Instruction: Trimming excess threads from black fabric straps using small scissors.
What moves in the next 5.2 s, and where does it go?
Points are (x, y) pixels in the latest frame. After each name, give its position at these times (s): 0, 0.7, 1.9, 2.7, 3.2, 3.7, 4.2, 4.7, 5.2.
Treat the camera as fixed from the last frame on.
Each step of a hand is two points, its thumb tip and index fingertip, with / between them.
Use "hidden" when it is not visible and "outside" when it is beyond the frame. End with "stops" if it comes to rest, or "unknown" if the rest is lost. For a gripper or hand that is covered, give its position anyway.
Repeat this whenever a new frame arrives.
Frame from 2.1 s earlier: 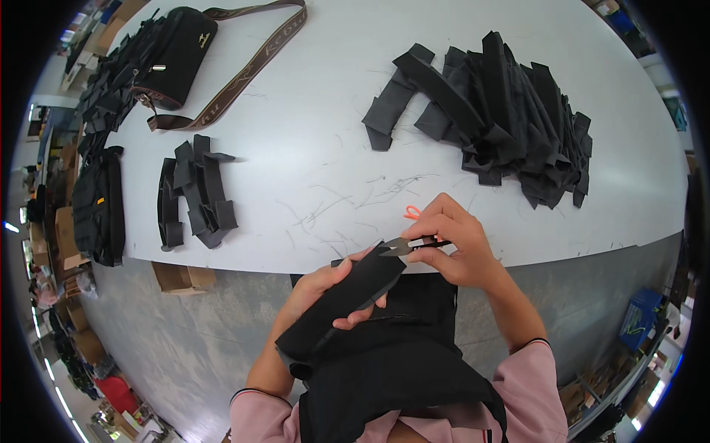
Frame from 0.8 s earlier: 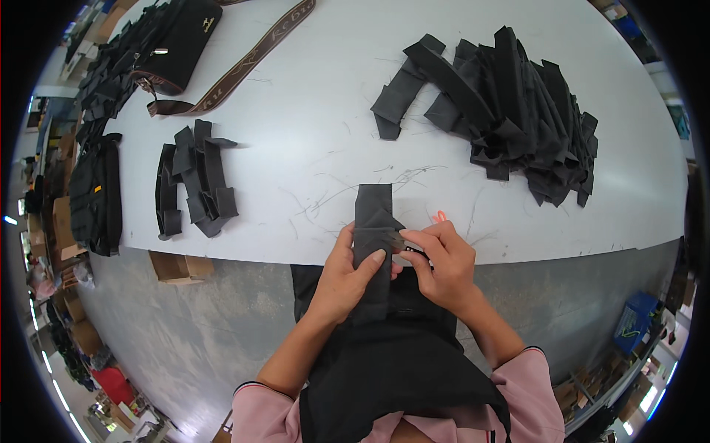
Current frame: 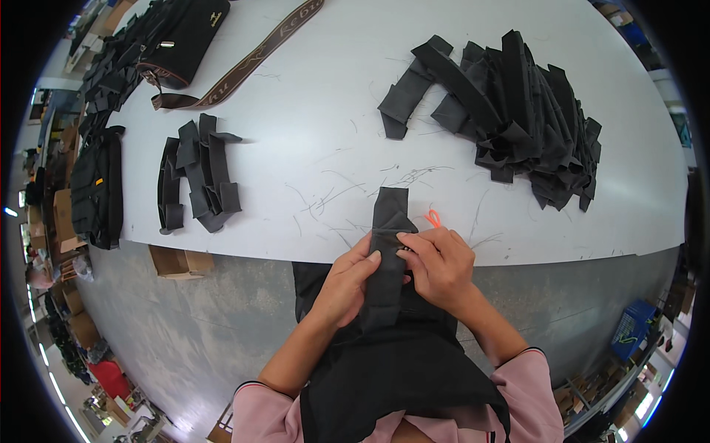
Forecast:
small thread snips with orange loop: (408, 248) (416, 250) (415, 267) (434, 230) (414, 231) (412, 232) (426, 240) (399, 244) (399, 242)
black fabric strap: (386, 257) (393, 256) (394, 256) (375, 245) (376, 251) (377, 252) (376, 256) (381, 249) (383, 248)
left hand: (378, 251)/(393, 229) (386, 253)/(395, 227) (388, 263)/(393, 243) (375, 256)/(374, 226) (379, 258)/(380, 233) (379, 261)/(375, 223) (379, 264)/(377, 231) (388, 266)/(369, 231) (389, 268)/(372, 232)
right hand: (405, 250)/(405, 237) (413, 251)/(414, 238) (413, 264)/(411, 252) (421, 234)/(428, 215) (416, 237)/(420, 221) (417, 242)/(423, 224) (414, 243)/(417, 228) (401, 247)/(402, 231) (404, 243)/(400, 231)

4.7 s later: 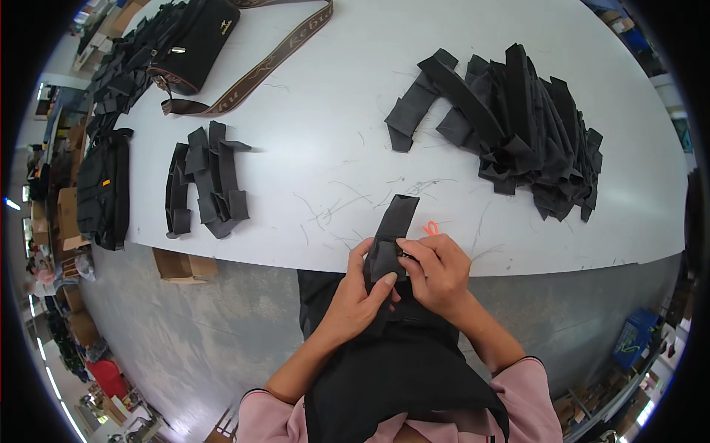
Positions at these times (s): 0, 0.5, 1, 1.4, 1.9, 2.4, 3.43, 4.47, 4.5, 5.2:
small thread snips with orange loop: (404, 254) (404, 252) (417, 262) (404, 249) (406, 263) (411, 263) (393, 272) (390, 287) stops
black fabric strap: (386, 258) (388, 258) (380, 251) (373, 245) (363, 239) (366, 240) (371, 276) (350, 216) stops
left hand: (393, 275)/(375, 241) (394, 277)/(378, 242) (384, 258)/(379, 234) (380, 263)/(371, 233) (362, 243)/(357, 212) (366, 246)/(361, 217) (381, 286)/(380, 257) (339, 202)/(349, 198) (340, 203)/(350, 199) (326, 201)/(354, 197)
right hand: (405, 257)/(406, 241) (409, 253)/(405, 242) (402, 262)/(403, 238) (384, 256)/(387, 247) (404, 272)/(410, 254) (403, 267)/(408, 252) (396, 280)/(392, 265) (394, 293)/(396, 278) (393, 292)/(395, 278) (388, 297)/(388, 282)

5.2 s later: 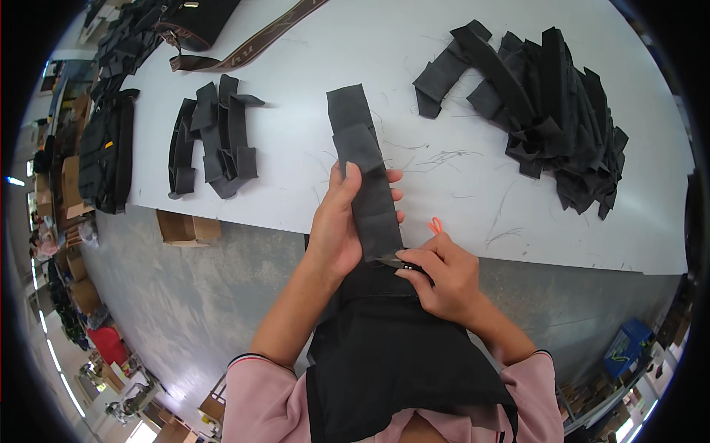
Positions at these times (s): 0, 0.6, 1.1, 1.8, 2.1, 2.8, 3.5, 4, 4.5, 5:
small thread snips with orange loop: (406, 265) (397, 269) (390, 311) (402, 244) (420, 224) (408, 244) (401, 252) (416, 247) (472, 184) (452, 207)
black fabric strap: (367, 179) (365, 182) (362, 186) (362, 183) (363, 184) (366, 186) (371, 188) (376, 193) (404, 221) (366, 251)
left hand: (344, 161)/(374, 160) (347, 166)/(365, 163) (350, 161)/(363, 155) (359, 167)/(357, 154) (362, 170)/(358, 156) (363, 172)/(362, 157) (364, 176)/(368, 164) (354, 174)/(379, 170) (399, 249)/(383, 204) (382, 236)/(373, 217)
right hand: (402, 272)/(405, 256) (396, 274)/(399, 259) (403, 285)/(393, 286) (411, 253)/(409, 236) (413, 240)/(423, 221) (408, 252)/(413, 237) (400, 259)/(401, 241) (403, 252)/(407, 234) (445, 176)/(441, 183) (425, 203)/(428, 195)

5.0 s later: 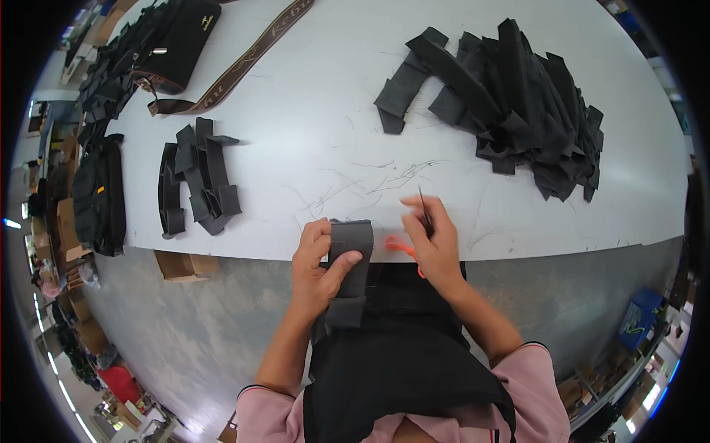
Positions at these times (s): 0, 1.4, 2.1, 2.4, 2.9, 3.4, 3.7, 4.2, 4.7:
small thread snips with orange loop: (427, 218) (392, 256) (395, 314) (421, 256) (418, 244) (395, 238) (396, 240) stops
black fabric strap: (348, 271) (357, 277) (358, 237) (367, 222) (359, 230) stops
left hand: (361, 255)/(351, 238) (383, 290)/(369, 244) (344, 179)/(356, 183) (329, 224)/(308, 199) (366, 237)/(366, 232) (370, 240)/(371, 233) (371, 241)/(371, 233) (379, 245)/(372, 246) (379, 244)/(370, 242)
right hand: (400, 218)/(402, 209) (391, 265)/(391, 248) (385, 295)/(380, 283) (398, 256)/(394, 243) (408, 246)/(417, 223) (400, 248)/(400, 231) (401, 245)/(401, 230) (393, 252)/(394, 234) (388, 248)/(391, 231)

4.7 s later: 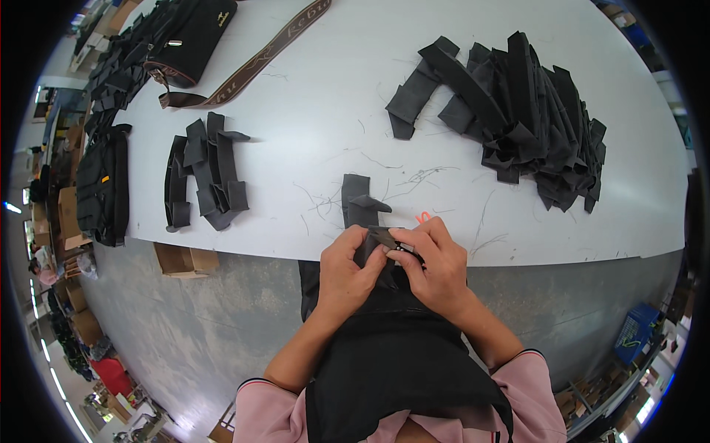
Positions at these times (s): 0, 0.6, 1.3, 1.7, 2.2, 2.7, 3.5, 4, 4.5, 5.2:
small thread snips with orange loop: (399, 246) (414, 271) (427, 268) (408, 264) (408, 268) (403, 270) (396, 268) (419, 267) (437, 248) (389, 210)
black fabric strap: (371, 235) (376, 241) (373, 239) (375, 241) (378, 244) (379, 247) (379, 246) (381, 246) (371, 223) (315, 212)
left hand: (385, 246)/(376, 244) (372, 233)/(382, 242) (367, 220)/(370, 237) (368, 220)/(370, 241) (373, 222)/(375, 242) (375, 225)/(369, 251) (377, 223)/(372, 249) (377, 225)/(379, 244) (341, 202)/(354, 209) (257, 229)/(290, 239)
right hand: (395, 250)/(398, 233) (399, 273)/(395, 234) (415, 272)/(423, 253) (408, 270)/(414, 253) (411, 275)/(414, 260) (401, 274)/(401, 261) (400, 275)/(403, 264) (405, 272)/(411, 261) (423, 240)/(416, 247) (379, 199)/(370, 181)

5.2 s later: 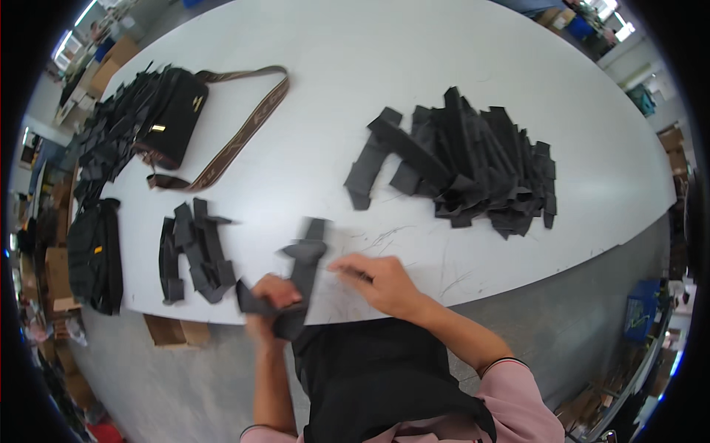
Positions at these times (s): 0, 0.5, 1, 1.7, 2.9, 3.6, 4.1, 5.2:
small thread snips with orange loop: (357, 274) (428, 158) (394, 274) (395, 256) (377, 300) (379, 309) (376, 311) (396, 295)
black fabric strap: (297, 282) (195, 235) stops
black fabric strap: (412, 153) (413, 141) (354, 259) (367, 289) (355, 318) (351, 326) (348, 332) (362, 283)
left hand: (251, 300)/(279, 307) (225, 275)/(221, 256) (362, 272)/(358, 249) (354, 276)/(363, 280) (343, 274)/(352, 301) (345, 277)/(347, 310) (350, 279)/(352, 311) (364, 318)/(360, 294)
right hand: (348, 266)/(338, 252) (423, 172)/(436, 150) (369, 295)/(366, 272) (386, 280)/(376, 266) (380, 306)/(373, 289) (386, 314)/(381, 302) (387, 317)/(380, 306) (388, 301)/(379, 290)

